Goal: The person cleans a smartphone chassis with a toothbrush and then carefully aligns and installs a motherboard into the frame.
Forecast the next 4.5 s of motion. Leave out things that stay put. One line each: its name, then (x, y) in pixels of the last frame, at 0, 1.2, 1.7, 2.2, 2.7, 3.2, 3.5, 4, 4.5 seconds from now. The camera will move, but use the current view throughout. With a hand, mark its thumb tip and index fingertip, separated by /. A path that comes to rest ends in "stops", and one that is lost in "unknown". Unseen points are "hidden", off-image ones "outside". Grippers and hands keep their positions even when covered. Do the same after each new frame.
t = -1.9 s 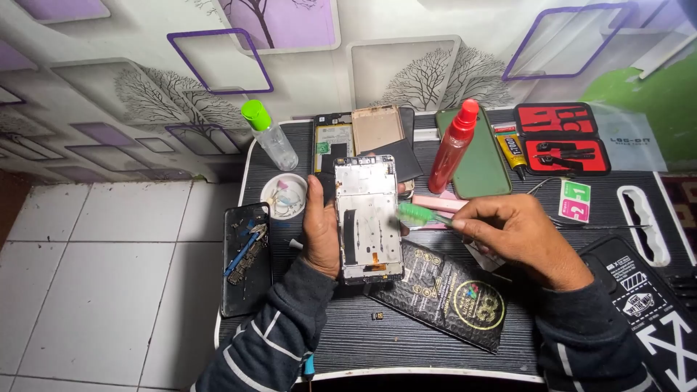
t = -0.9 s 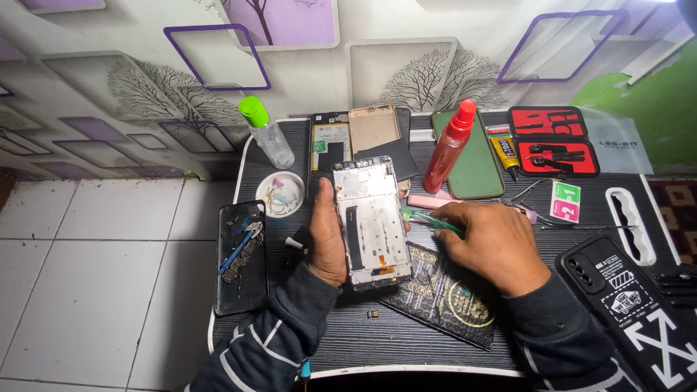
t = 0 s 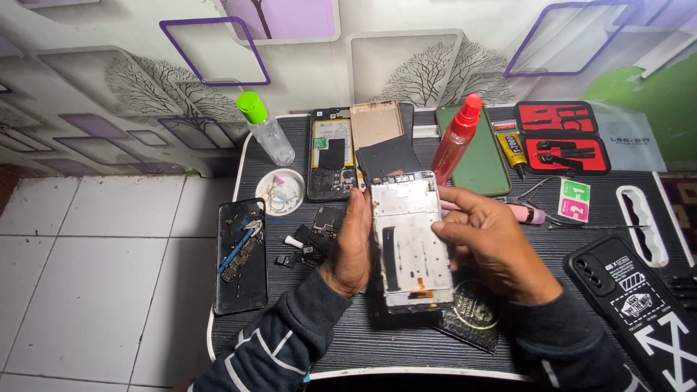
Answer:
silver smartphone chassis: (412, 242) (440, 282) (442, 284) (430, 281) (441, 284) (423, 278) (416, 279) stops
black bubble-wrap pouch: (457, 305) (457, 305) (457, 305) (457, 305) (437, 309) (438, 291) (428, 292) (432, 293) (430, 287)
left hand: (354, 180)/(385, 167) (379, 262)/(375, 236) (369, 249)/(369, 225) (384, 283)/(385, 235) (395, 313)/(415, 231) (372, 271)/(398, 204) (366, 261)/(374, 203) (376, 246)/(380, 201) (381, 240)/(391, 193)
right hand: (430, 228)/(424, 190) (450, 252)/(433, 230) (451, 250)/(432, 230) (437, 247)/(425, 230) (436, 249)/(427, 234) (439, 247)/(429, 233) (443, 248)/(434, 231) (443, 251)/(438, 246) (442, 254)/(438, 244)

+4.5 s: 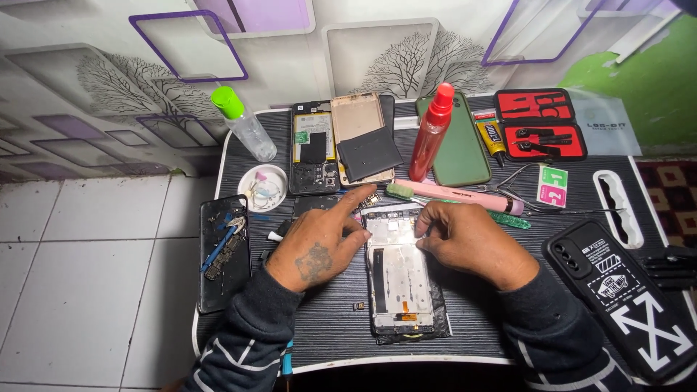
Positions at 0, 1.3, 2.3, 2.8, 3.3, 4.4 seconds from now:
left hand: (362, 233)/(372, 186) (350, 221)/(366, 194) unknown
right hand: (425, 245)/(422, 235) (426, 233)/(424, 230) (401, 228)/(408, 233) (420, 209)/(425, 218) (444, 191)/(439, 218) (406, 197)/(403, 194)

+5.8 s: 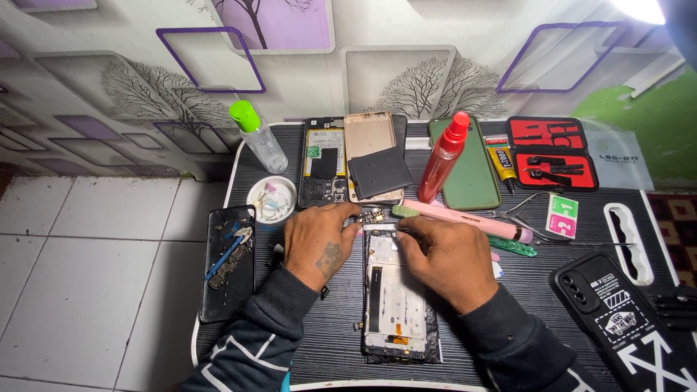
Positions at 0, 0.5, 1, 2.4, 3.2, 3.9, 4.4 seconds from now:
small black circuit board: (368, 216) (367, 216) (367, 213) (398, 243) (395, 238) (396, 232) (392, 241)
left hand: (356, 225)/(361, 211) (354, 228)/(357, 214) (352, 221)/(355, 212) (383, 233)/(392, 212) (388, 250)/(396, 197) (381, 248)/(389, 187) (375, 248)/(390, 189)
right hand: (403, 233)/(403, 225) (405, 235)/(403, 228) (406, 233)/(404, 226) (406, 232)/(410, 246) (405, 228)/(409, 244) (410, 230)/(412, 244) (407, 239)/(403, 247)

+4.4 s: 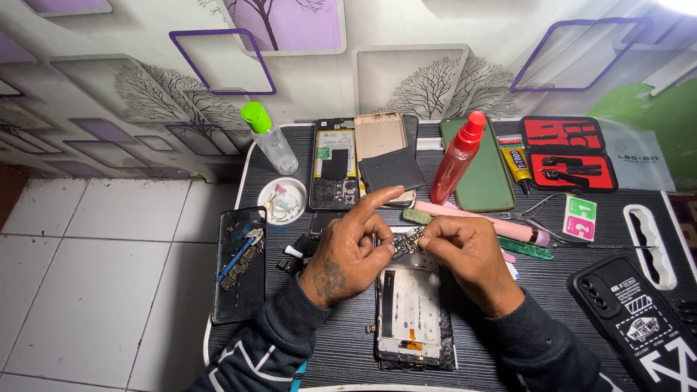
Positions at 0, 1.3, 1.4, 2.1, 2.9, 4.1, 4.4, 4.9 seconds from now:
small black circuit board: (407, 242) (426, 269) (430, 298) (430, 329) (425, 290) (411, 231) (414, 245) (411, 258)
left hand: (387, 250)/(402, 190) (389, 240)/(394, 191) (388, 239)/(395, 195) (391, 235)/(396, 200) (393, 234)/(398, 206) (395, 240)/(394, 249) (397, 244)/(398, 252) (397, 245)/(395, 255)
right hand: (419, 241)/(416, 249) (435, 261)/(444, 274) (440, 288)/(452, 300) (449, 317)/(452, 333) (433, 282)/(451, 298) (434, 227)/(422, 219) (425, 238)/(423, 250) (421, 256)/(418, 263)

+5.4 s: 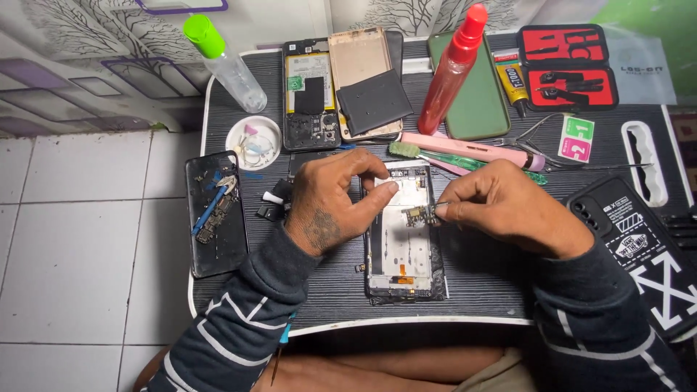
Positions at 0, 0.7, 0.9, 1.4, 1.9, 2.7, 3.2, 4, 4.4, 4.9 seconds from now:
small black circuit board: (423, 216) (430, 283) (420, 288) (411, 284) (410, 284) (414, 283) (414, 272) stops
left hand: (391, 181)/(385, 178) (396, 186)/(388, 180) (394, 184)/(391, 179) (394, 186)/(390, 180) (398, 189)/(388, 184) (387, 181)/(383, 180) (386, 186)/(382, 183) (407, 201)/(396, 188) stops
right hand: (436, 213)/(447, 227) (443, 274)/(468, 295) (435, 276)/(454, 303) (430, 274)/(451, 300) (428, 276)/(465, 299) (419, 293)/(419, 260) (423, 280)/(424, 256) (419, 278)/(423, 264) stops

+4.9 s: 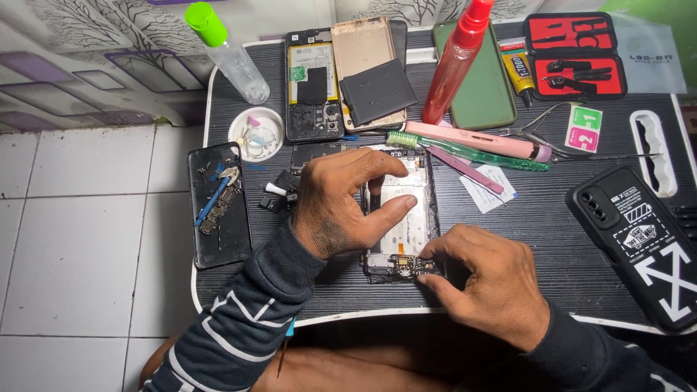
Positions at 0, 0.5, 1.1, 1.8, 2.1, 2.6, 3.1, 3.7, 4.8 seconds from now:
left hand: (412, 197)/(402, 177) (413, 200)/(403, 177) (418, 205)/(407, 183) (427, 212)/(412, 204) (410, 265)/(396, 257) (393, 213)/(381, 223) (421, 157)/(409, 165) (389, 261)/(376, 254) (392, 267)/(381, 266)

